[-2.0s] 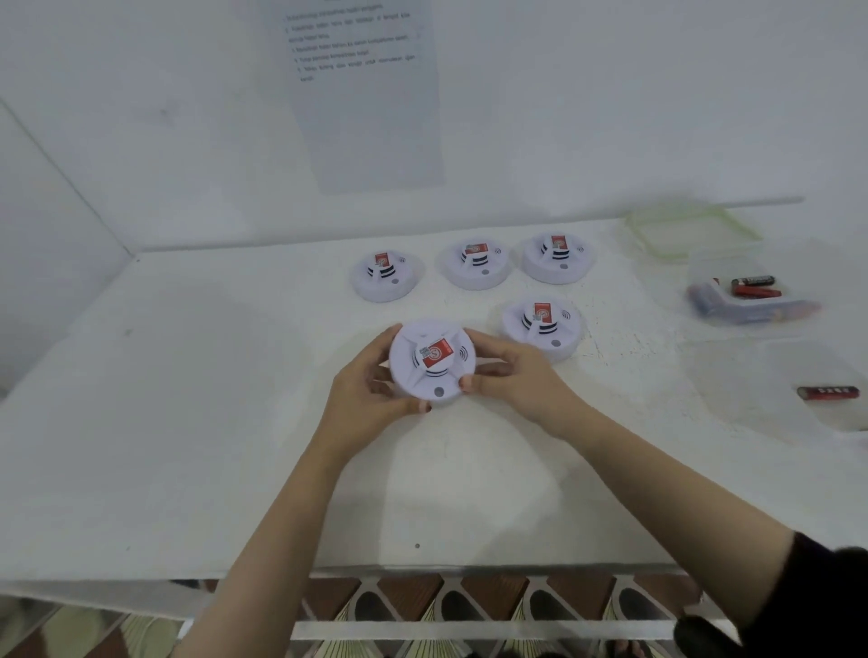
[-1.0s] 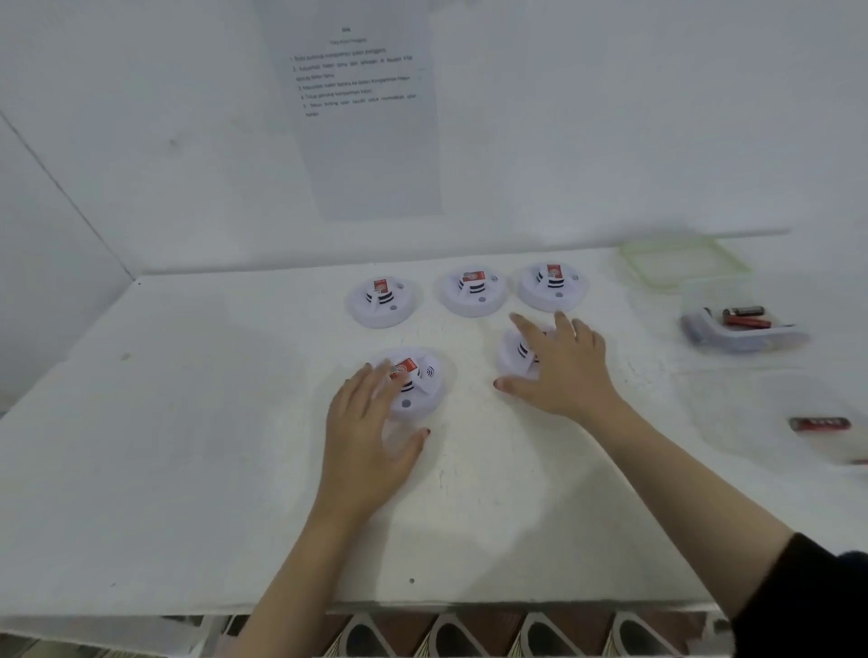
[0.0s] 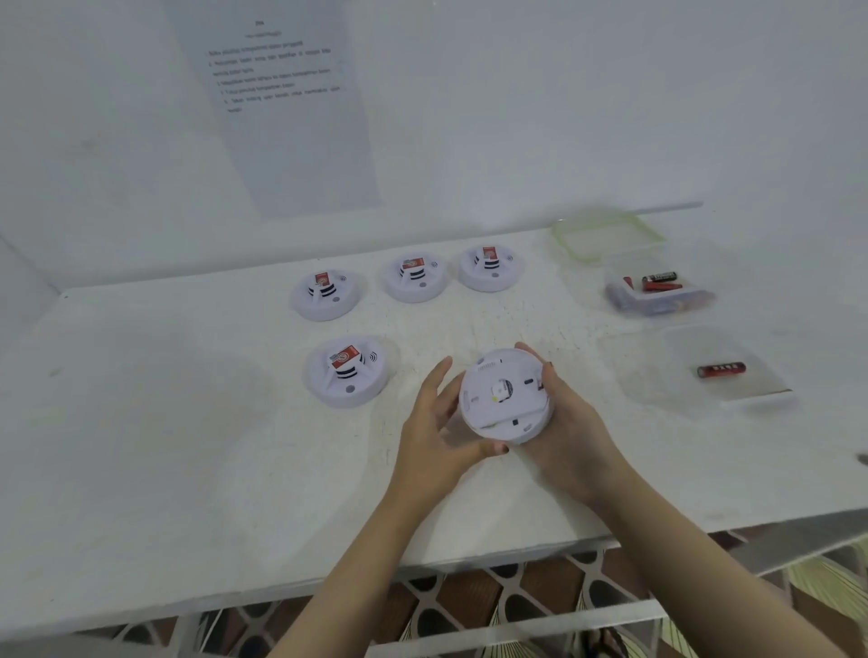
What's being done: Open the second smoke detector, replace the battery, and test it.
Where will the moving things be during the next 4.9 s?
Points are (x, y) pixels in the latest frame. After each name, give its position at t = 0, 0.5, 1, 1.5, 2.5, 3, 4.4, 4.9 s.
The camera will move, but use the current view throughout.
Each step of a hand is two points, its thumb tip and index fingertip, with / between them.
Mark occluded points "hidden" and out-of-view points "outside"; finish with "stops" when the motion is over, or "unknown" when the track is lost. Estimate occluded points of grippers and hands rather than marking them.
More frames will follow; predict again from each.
white round smoke detector: (506, 396) (508, 408) (508, 415) (509, 421) (501, 413) (502, 418) (695, 310) (729, 291)
white detector back cover plate: (505, 393) (509, 405) (509, 411) (512, 419) (543, 380) (551, 396) stops
blue and yellow battery: hidden hidden hidden hidden (521, 414) (520, 412) hidden (694, 397)
black and silver battery: hidden hidden hidden hidden (507, 416) (509, 419) (671, 333) (690, 328)
left hand: (509, 450)/(459, 361) (506, 458)/(466, 366) (516, 468)/(474, 374) (510, 477)/(490, 382) (508, 471)/(473, 391) (515, 479)/(480, 376) (677, 375)/(669, 275) (709, 357)/(717, 259)
right hand: (541, 366)/(509, 346) (511, 440)/(496, 379) (512, 452)/(498, 388) (520, 456)/(491, 390) (548, 379)/(545, 366) (519, 406)/(518, 394) (719, 338)/(699, 293) (748, 344)/(721, 316)

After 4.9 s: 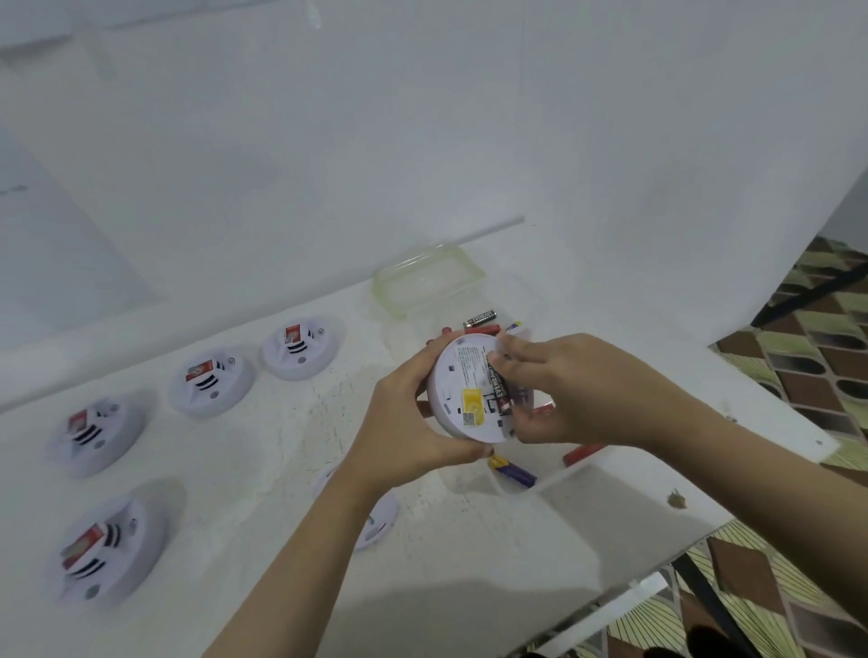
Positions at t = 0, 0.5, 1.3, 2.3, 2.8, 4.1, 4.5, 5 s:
white round smoke detector: (473, 388) (462, 375) (402, 302) (411, 296) (408, 294) (381, 310) (383, 319) (378, 320)
black and silver battery: (499, 387) (493, 379) (566, 442) stops
red battery: (484, 330) (483, 330) (480, 330) (425, 280) (422, 287) (391, 299) (394, 308) (387, 312)
red battery: (446, 337) (446, 337) (446, 337) (446, 337) (446, 337) (450, 351) (438, 277) (401, 298)
left hand: (491, 449)/(474, 334) (483, 435)/(447, 332) (439, 340)/(374, 277) (447, 331)/(378, 267) (448, 329)/(372, 266) (422, 349)/(349, 288) (425, 359)/(355, 300) (427, 367)/(349, 297)
right hand: (526, 423)/(506, 386) (514, 381)/(503, 384) (492, 302)/(486, 312) (426, 259)/(422, 255) (430, 272)/(408, 266) (446, 335)/(448, 327) (439, 277)/(442, 268) (420, 329)/(409, 320)

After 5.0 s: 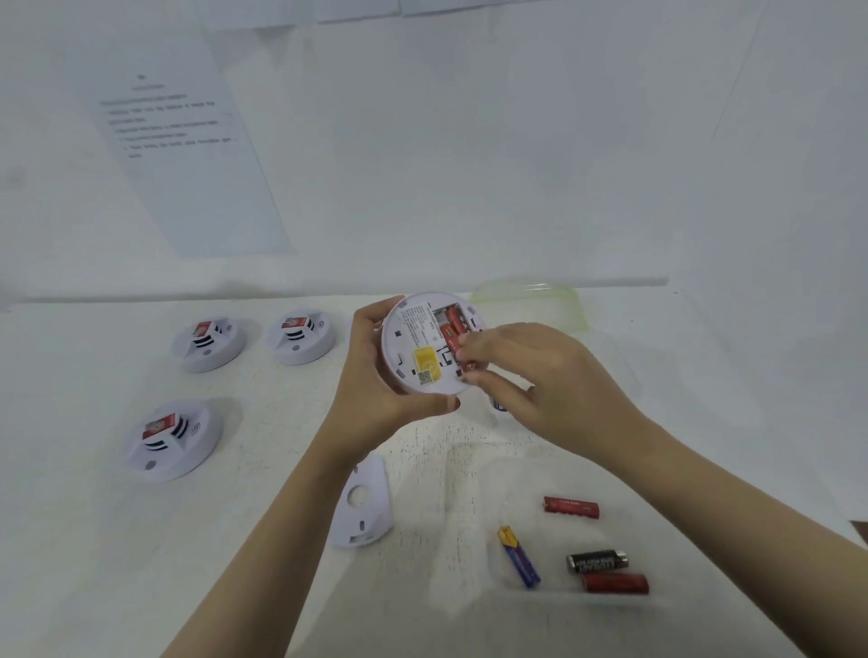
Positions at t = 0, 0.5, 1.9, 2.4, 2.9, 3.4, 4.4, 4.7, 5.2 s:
white round smoke detector: (433, 343) (367, 358) (214, 530) (220, 530) (224, 526) stops
white detector back cover plate: (361, 501) (361, 501) (364, 494) (237, 522) (245, 511) (251, 513) stops
red battery: (452, 336) (385, 349) (229, 529) hidden hidden hidden hidden hidden hidden
red battery: (464, 330) (390, 343) (230, 531) hidden hidden hidden hidden hidden hidden
left hand: (462, 409)/(415, 311) (386, 431)/(347, 313) (205, 605)/(226, 473) (205, 605)/(221, 476) (210, 594)/(226, 474) (208, 595)/(228, 473) (209, 590)/(226, 474) stops
right hand: (470, 368)/(464, 354) (388, 368)/(398, 298) (332, 525)/(369, 470) (210, 572)/(215, 484) (228, 551)/(224, 473) (236, 549)/(231, 472) (185, 560)/(229, 490) (189, 562)/(232, 488) (211, 560)/(237, 491)

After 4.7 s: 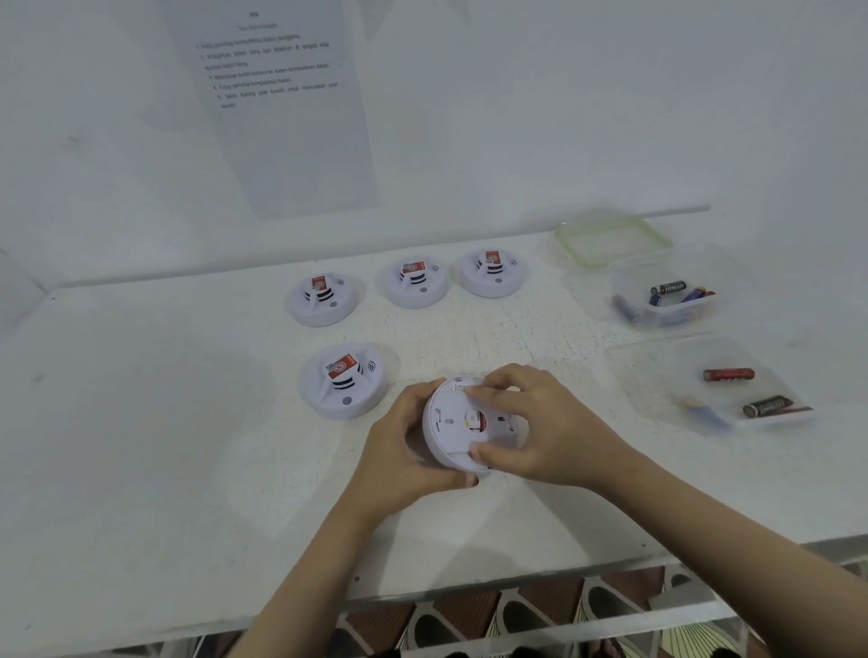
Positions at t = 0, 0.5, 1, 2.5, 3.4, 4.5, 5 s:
white round smoke detector: (469, 423) (469, 424) (470, 426) (472, 405) (478, 419) stops
left hand: (472, 481)/(448, 391) (473, 480)/(448, 390) (469, 482)/(448, 392) (478, 448)/(451, 377) (473, 471)/(449, 379) (475, 478)/(452, 383) (473, 481)/(452, 385)
right hand: (470, 452)/(464, 396) (483, 449)/(470, 397) (473, 445)/(452, 386) (496, 366)/(479, 340) (489, 458)/(477, 372) (491, 461)/(479, 376) (512, 447)/(483, 379)

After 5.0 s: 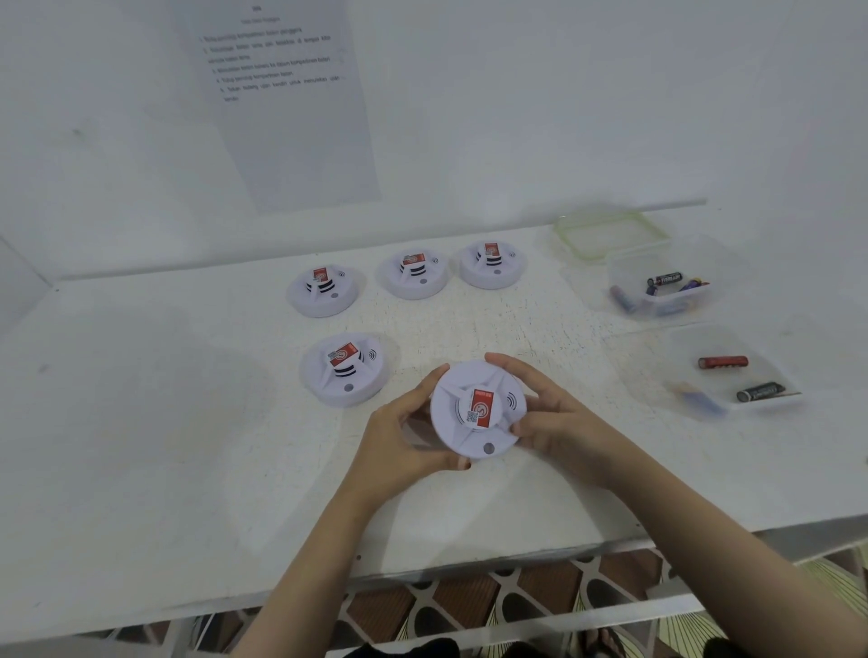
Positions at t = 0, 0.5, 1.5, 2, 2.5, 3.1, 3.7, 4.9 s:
white round smoke detector: (479, 408) (479, 410) (479, 409) (480, 408) (478, 408) (478, 408) (477, 407) (486, 363)
left hand: (472, 464)/(451, 371) (475, 463)/(450, 371) (473, 462)/(452, 370) (470, 463)/(449, 371) (471, 463)/(451, 371) (472, 461)/(454, 370) (471, 459)/(455, 370) (374, 303)/(360, 272)
right hand: (510, 430)/(482, 364) (512, 432)/(484, 366) (513, 432)/(485, 366) (516, 433)/(487, 365) (517, 432)/(486, 365) (514, 431)/(489, 366) (512, 431)/(489, 366) (530, 343)/(505, 353)

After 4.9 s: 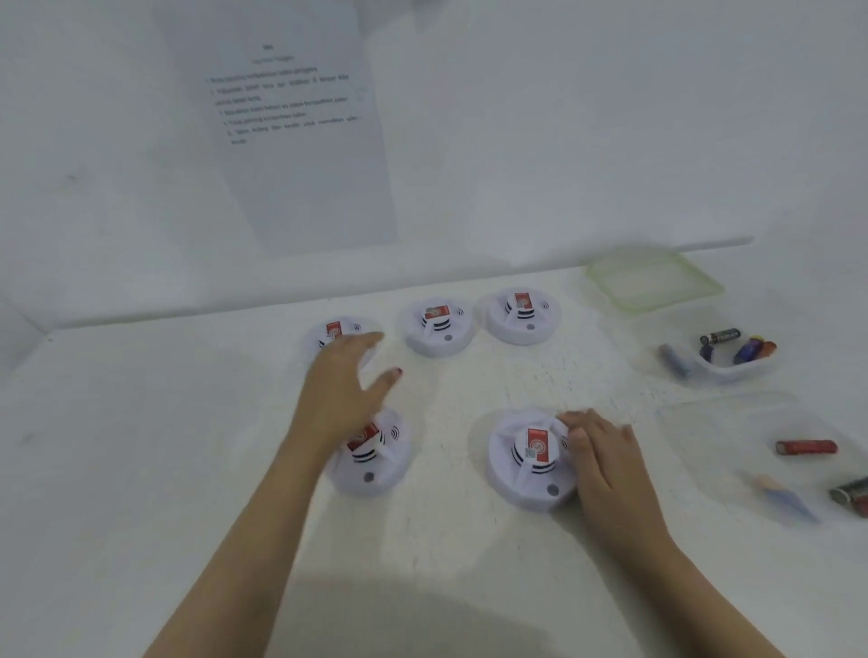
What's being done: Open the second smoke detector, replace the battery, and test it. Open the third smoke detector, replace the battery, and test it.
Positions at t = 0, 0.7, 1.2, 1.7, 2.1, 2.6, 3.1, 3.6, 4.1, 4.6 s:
white round smoke detector: (339, 339) (363, 303) (499, 386) (497, 459) (489, 487) (481, 506) (468, 528) (414, 495) (525, 493) (727, 460)
white detector back cover plate: hidden hidden (506, 376) (500, 451) (493, 481) (487, 496) (494, 522) (520, 580) stops
blue and yellow battery: hidden hidden hidden hidden hidden hidden hidden (444, 494) (563, 486) (763, 444)
left hand: (396, 372)/(380, 334) (394, 302)/(359, 267) (513, 418)/(467, 341) (523, 535)/(491, 392) (504, 567)/(493, 436) (499, 580)/(491, 458) (493, 585)/(477, 478) (443, 562)/(413, 448) (571, 576)/(513, 444) (772, 534)/(734, 399)
right hand: (583, 430)/(549, 436) (577, 427)/(547, 428) (558, 376)/(535, 336) (503, 506)/(482, 418) (505, 526)/(468, 439) (504, 552)/(479, 471) (531, 575)/(490, 494) (529, 610)/(490, 541) (576, 496)/(555, 459) (742, 452)/(766, 430)

